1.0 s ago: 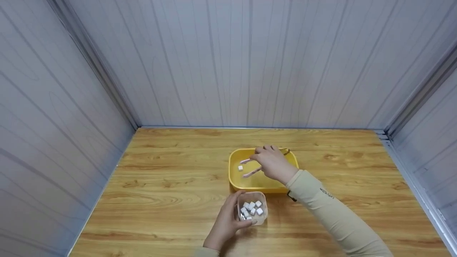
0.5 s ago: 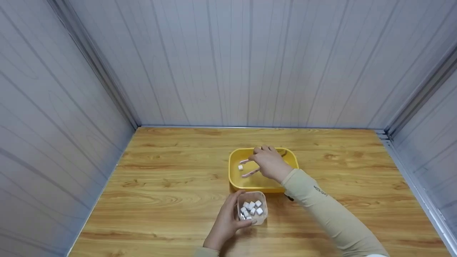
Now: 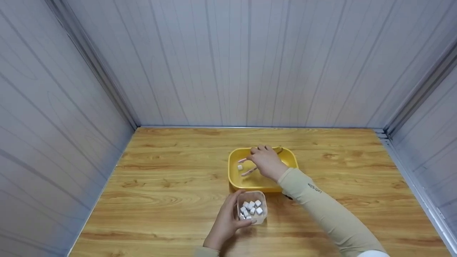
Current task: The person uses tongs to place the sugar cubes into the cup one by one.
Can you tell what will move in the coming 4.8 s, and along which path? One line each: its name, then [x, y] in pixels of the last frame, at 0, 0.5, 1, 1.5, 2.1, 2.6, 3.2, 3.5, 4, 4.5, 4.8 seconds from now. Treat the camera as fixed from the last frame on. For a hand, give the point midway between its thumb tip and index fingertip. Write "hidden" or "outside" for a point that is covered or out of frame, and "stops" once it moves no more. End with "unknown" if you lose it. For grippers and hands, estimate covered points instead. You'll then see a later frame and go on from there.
pink-tipped metal tongs: [258, 162] [259, 163] [258, 162] [257, 160] [257, 161] [257, 162] [259, 162] [262, 162] [267, 159] [271, 160] [273, 164]
white sugar cube: [240, 167] [240, 167] [240, 167] [240, 167] [241, 172] [241, 173] [243, 172] [246, 172] [248, 169] [250, 171] [250, 175]
right hand: [252, 161] [252, 162] [251, 163] [249, 165] [247, 166] [247, 167] [250, 165] [255, 165] [260, 162] [261, 164] [263, 168]

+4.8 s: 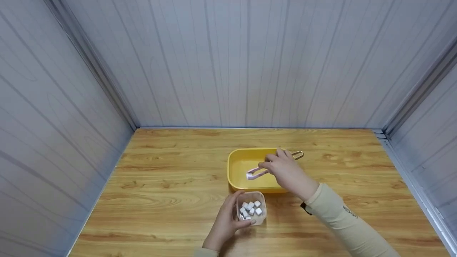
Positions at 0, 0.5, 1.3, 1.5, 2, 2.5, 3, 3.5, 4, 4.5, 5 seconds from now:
pink-tipped metal tongs: [273, 165] [276, 177] [274, 191] [274, 192] [276, 193] [278, 192] [285, 192] [292, 196] [304, 205] [300, 208] [297, 208]
white sugar cube: [249, 176] [251, 189] [252, 205] [252, 205] hidden hidden hidden hidden hidden hidden hidden
right hand: [262, 169] [264, 182] [262, 198] [262, 198] [264, 199] [265, 195] [272, 194] [281, 196] [294, 205] [288, 204] [286, 204]

